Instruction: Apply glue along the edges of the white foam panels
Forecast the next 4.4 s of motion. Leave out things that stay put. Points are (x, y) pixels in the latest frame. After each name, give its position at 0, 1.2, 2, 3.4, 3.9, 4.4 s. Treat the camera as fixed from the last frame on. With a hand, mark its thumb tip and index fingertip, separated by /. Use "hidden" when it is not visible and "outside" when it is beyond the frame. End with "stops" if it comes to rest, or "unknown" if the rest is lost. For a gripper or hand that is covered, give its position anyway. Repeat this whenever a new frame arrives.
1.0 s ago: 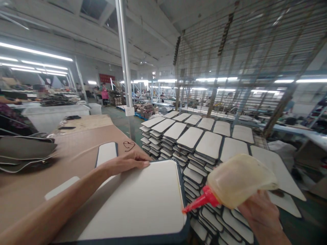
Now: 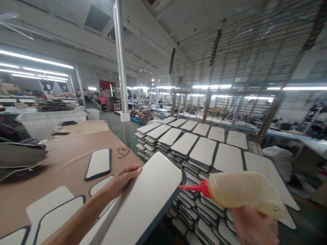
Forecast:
glue bottle with red nozzle: (239, 191) hidden (194, 186) (186, 204) (179, 203) (172, 201)
white foam panel with dark border: (141, 203) (151, 219) (121, 206) (119, 178) (130, 170) (130, 154)
left hand: (144, 170)/(144, 175) (154, 174)/(150, 179) (130, 165)/(127, 169) (112, 154)/(115, 153) (115, 154)/(118, 153) (110, 151)/(112, 150)

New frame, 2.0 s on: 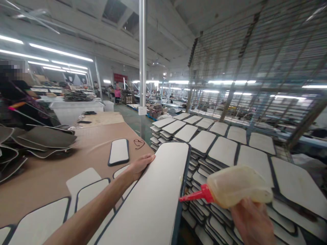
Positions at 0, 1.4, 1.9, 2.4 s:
glue bottle with red nozzle: (234, 187) (220, 203) (211, 200) (203, 198)
white foam panel with dark border: (153, 194) (144, 167) (152, 162) (151, 147)
left hand: (159, 157)/(155, 161) (137, 145)/(139, 144) (138, 145)/(141, 144) (133, 142)/(135, 141)
right hand: (242, 191)/(245, 178) (217, 210)/(222, 197) unknown

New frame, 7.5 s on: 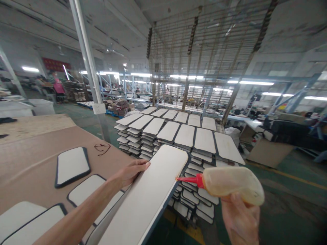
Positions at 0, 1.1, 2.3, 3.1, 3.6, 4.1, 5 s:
glue bottle with red nozzle: (229, 183) (222, 190) (219, 206) (211, 166) (223, 182) (237, 176) (228, 197)
white foam panel with dark border: (151, 192) (148, 195) (146, 184) (157, 195) (168, 193) (182, 202) (185, 200)
left hand: (152, 165)/(152, 169) (151, 161)/(150, 164) (145, 151)/(144, 154) (157, 155)/(152, 158) (166, 160)/(166, 157) (181, 167)/(182, 163) (191, 173)/(195, 161)
right hand: (231, 190)/(239, 179) (226, 195)/(230, 181) (223, 214)/(226, 191) (215, 171)/(222, 160) (227, 190)/(229, 181) (244, 178)/(244, 168) (237, 198)/(245, 182)

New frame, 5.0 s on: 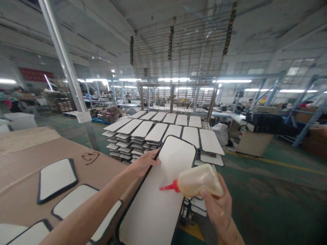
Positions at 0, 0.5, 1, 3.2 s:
glue bottle with red nozzle: (197, 181) (196, 166) (197, 163) hidden
white foam panel with dark border: (160, 189) (141, 179) (139, 176) hidden
left hand: (165, 165)/(171, 155) (145, 157)/(154, 148) (143, 155)/(152, 147) unknown
right hand: (203, 181)/(212, 167) (191, 175)/(203, 164) (191, 174)/(208, 166) unknown

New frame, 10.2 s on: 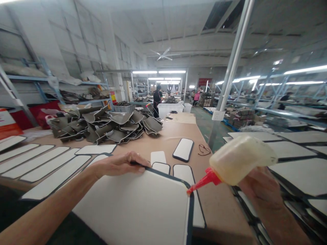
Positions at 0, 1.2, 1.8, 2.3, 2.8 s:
glue bottle with red nozzle: (238, 161) (212, 161) (215, 164) (221, 168) (219, 164)
white foam panel with dark border: (135, 208) (117, 203) (116, 200) (127, 192) (140, 191)
left hand: (148, 171)/(151, 177) (126, 168)/(129, 168) (123, 166)/(128, 165) (128, 166)/(132, 165) (135, 171)/(136, 171)
right hand: (243, 162)/(239, 148) (213, 165)/(216, 152) (216, 167)/(217, 155) (223, 174)/(225, 163) (221, 166)/(221, 161)

